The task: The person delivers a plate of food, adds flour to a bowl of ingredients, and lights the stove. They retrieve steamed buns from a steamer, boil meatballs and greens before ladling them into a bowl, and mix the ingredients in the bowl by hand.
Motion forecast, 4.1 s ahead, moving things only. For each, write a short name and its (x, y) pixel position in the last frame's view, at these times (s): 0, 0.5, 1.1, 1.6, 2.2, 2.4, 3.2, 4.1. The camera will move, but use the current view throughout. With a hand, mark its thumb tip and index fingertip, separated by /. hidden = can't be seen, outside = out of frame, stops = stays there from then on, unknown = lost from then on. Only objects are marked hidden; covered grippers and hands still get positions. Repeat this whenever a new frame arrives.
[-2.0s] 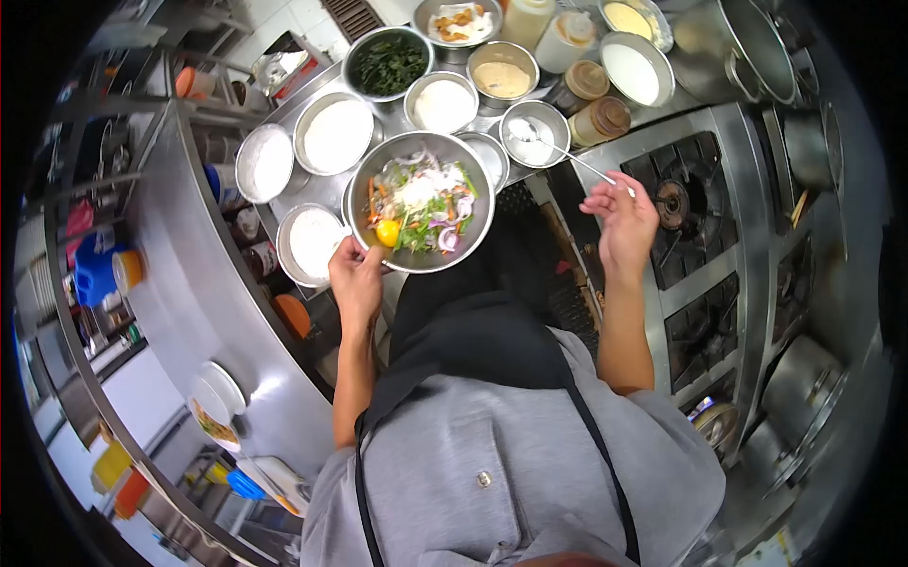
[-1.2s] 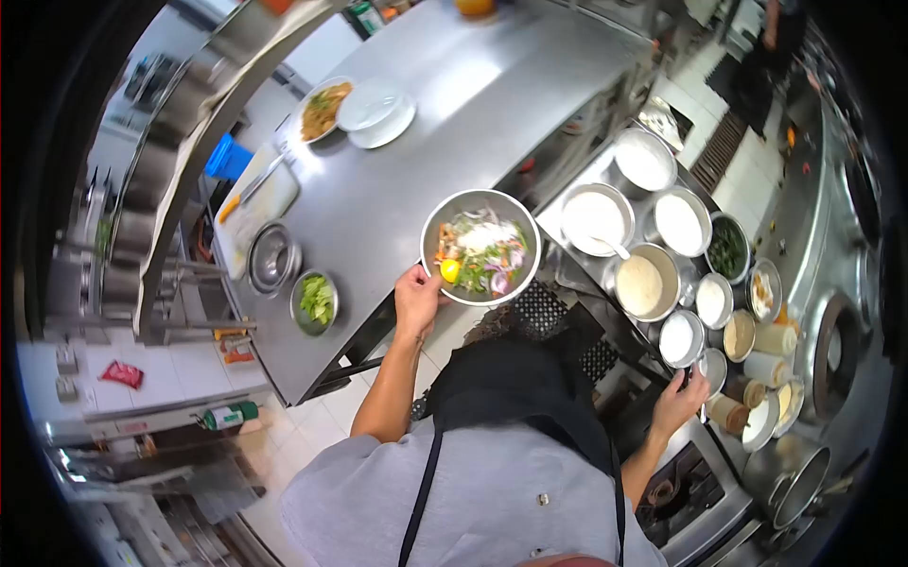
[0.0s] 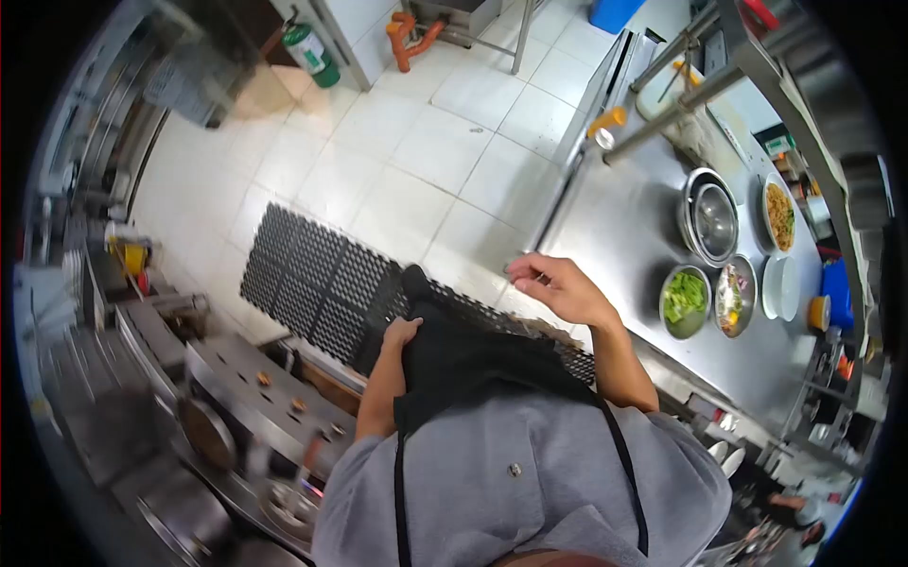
white plate of fried noodles: (779, 214) (779, 214) (779, 214) (779, 214) (788, 201) (797, 188) (833, 157) (846, 145)
left hand: (416, 319)/(398, 318) (384, 154)/(378, 159) (482, 6)/(478, 11) outside (714, 35)/(710, 37) (742, 58)/(738, 59) (771, 90)/(769, 90) (796, 104)/(793, 103)
right hand: (521, 282)/(515, 272) (490, 65)/(486, 63) outside (768, 96)/(766, 103) (786, 166)/(783, 180) (793, 156)/(791, 170) (830, 156)/(831, 164) (838, 143)/(838, 144)

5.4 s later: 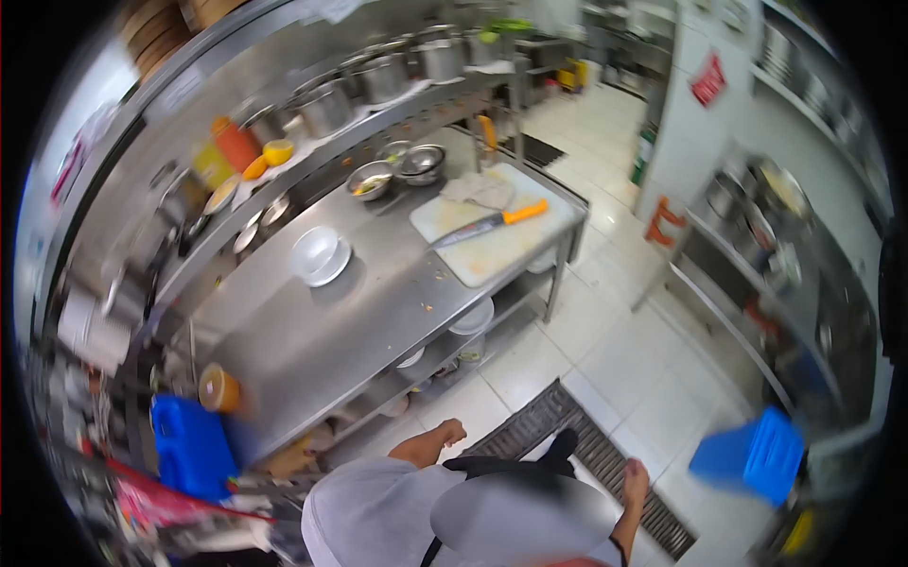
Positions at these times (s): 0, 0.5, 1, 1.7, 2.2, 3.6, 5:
steel mixing bowl of vegetables and egg: (372, 181) (372, 181) (372, 181) (372, 181) (372, 181) (372, 181) (364, 164)
left hand: (467, 437)/(460, 442) (259, 128)/(239, 122) (308, 20)/(304, 6) (542, 88)/(539, 82) (578, 117)/(574, 115) (434, 111)/(429, 118) (373, 155)/(372, 164)
right hand: (628, 470)/(632, 459) (684, 300)/(680, 291) (684, 334)/(684, 329) (649, 211)/(643, 210) (592, 140)/(587, 139) (417, 67)/(414, 67) (304, 166)/(300, 170)

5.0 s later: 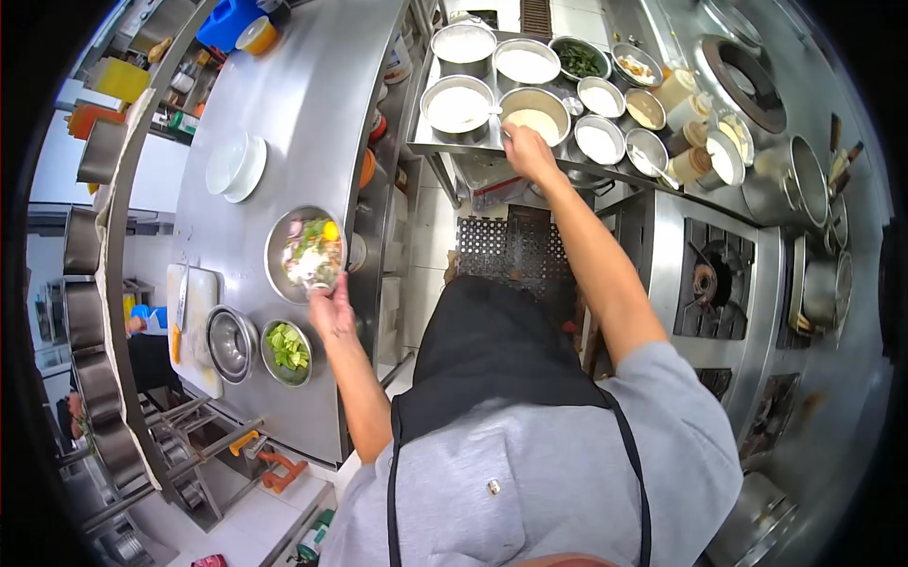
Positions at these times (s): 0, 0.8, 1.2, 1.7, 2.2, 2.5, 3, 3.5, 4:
steel mixing bowl of vegetables and egg: (306, 254) (379, 154) (393, 147) (400, 141) (404, 135) (404, 134) (398, 142) (391, 155) (411, 141)
white plastic flour spoon: (485, 109) (472, 117) (465, 98) (475, 111) (446, 85) (470, 106) (449, 84) (475, 111) (457, 79)
left hand: (322, 284)/(321, 271) (353, 179)/(362, 178) (368, 168)/(378, 169) (381, 161)/(389, 163) (383, 155)/(393, 156) (382, 154)/(391, 153) (373, 160)/(383, 160) (369, 173)/(377, 172) (385, 162)/(395, 161)
right hand: (508, 145)/(506, 135) (470, 104)/(471, 107) (477, 78)/(474, 83) (480, 101)/(479, 101) (464, 62)/(461, 65) (483, 93)/(484, 96) (466, 64)/(464, 70) (479, 106)/(478, 109) (472, 74)/(473, 74)

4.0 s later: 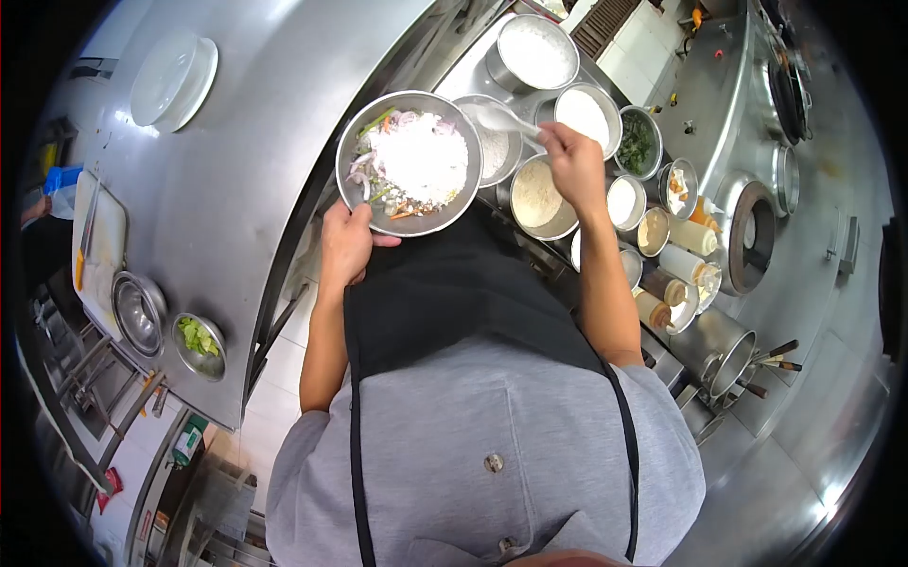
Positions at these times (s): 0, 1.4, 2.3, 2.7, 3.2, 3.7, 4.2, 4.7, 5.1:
steel mixing bowl of vegetables and egg: (409, 163) (167, 216) stops
white plastic flour spoon: (518, 125) (494, 191) hidden hidden hidden hidden hidden hidden hidden
long steel ladle with wooden handle: hidden hidden (459, 548) (455, 529) (450, 532) (442, 521) (444, 517) (446, 513) (448, 511)
left hand: (364, 205)/(377, 193) (251, 319)/(260, 312) (403, 429)/(416, 414) (396, 457)/(407, 443) (380, 466)/(387, 452) (353, 434)/(344, 419) (362, 369)/(354, 349) (369, 339)/(365, 320) (370, 348)/(359, 332)
right hand: (542, 137)/(541, 132) (467, 311)/(478, 288) (443, 519)/(450, 520) (428, 519)/(436, 525) (426, 533)/(432, 535) (419, 531)/(426, 534) (438, 355)/(437, 353) (513, 303)/(510, 303) (421, 402)/(422, 402)

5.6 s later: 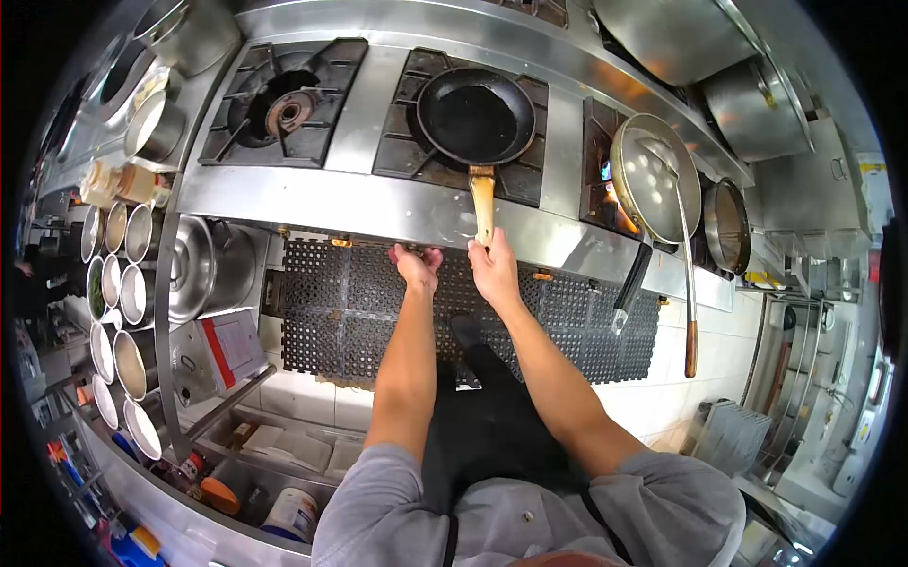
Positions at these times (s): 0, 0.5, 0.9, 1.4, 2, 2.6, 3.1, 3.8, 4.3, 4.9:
long steel ladle with wooden handle: (687, 248) (687, 248) (687, 248) (687, 248) (687, 248) (687, 248) hidden hidden (680, 238) (654, 220)
small black frying pan with wooden handle: (477, 119) (504, 134) stops
red and yellow gas lighter: hidden hidden hidden outside outside (473, 230) outside outside hidden hidden
brass stove knob: (416, 249) (417, 262) (419, 272) (419, 272) (419, 272) (419, 272) (419, 272) (419, 272) (419, 272) hidden
left hand: (394, 241)/(420, 238) (432, 339)/(434, 346) outside outside outside outside/(455, 563) outside outside outside (520, 412)/(497, 397)
right hand: (471, 244)/(480, 242) (500, 361)/(505, 330) (552, 441)/(554, 428) (496, 514)/(485, 506) outside (447, 240)/(457, 235) outside outside (712, 379)/(725, 358) (716, 327)/(722, 309)

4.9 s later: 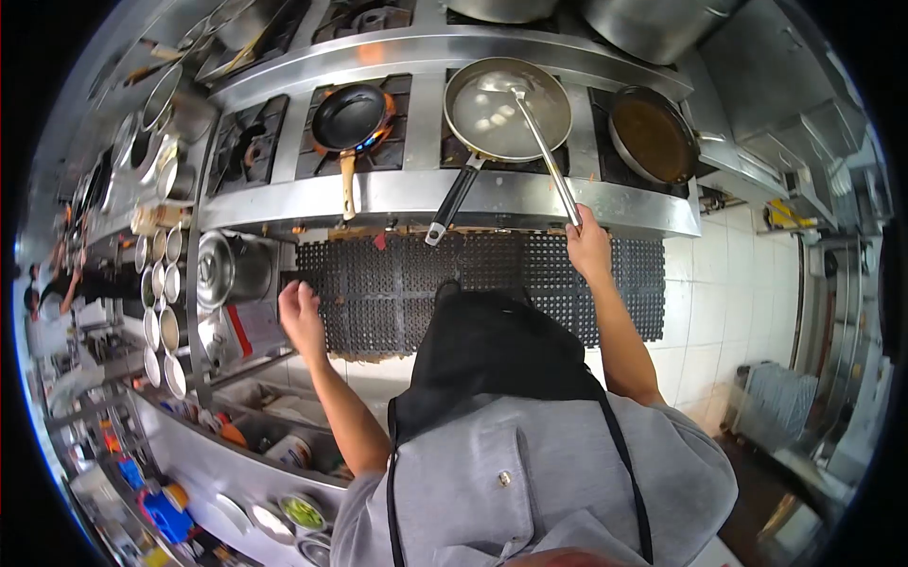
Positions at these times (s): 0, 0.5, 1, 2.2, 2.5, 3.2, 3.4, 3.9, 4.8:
long steel ladle with wooden handle: (545, 153) (558, 192) (599, 410) (692, 215) (671, 201) (687, 210) (682, 200) (692, 214) (669, 191)
small black frying pan with wooden handle: (350, 119) (344, 109) (354, 104) (606, 126) (636, 136) (671, 128) (681, 129) (671, 120) (673, 83)
left hand: (302, 286)/(298, 281) (343, 176)/(342, 186) (357, 167)/(365, 173) (593, 217)/(584, 230) (622, 210)/(608, 225) (668, 170)/(664, 181) (676, 169)/(670, 179) (664, 169)/(649, 177) (652, 142)/(642, 133)
right hand: (571, 227)/(579, 208) (529, 234)/(535, 229) (565, 425)/(567, 427) (725, 274)/(723, 266) (710, 243)/(710, 243) (746, 269)/(746, 268) (743, 268)/(740, 262) (741, 279)/(741, 267) (715, 242)/(718, 241)

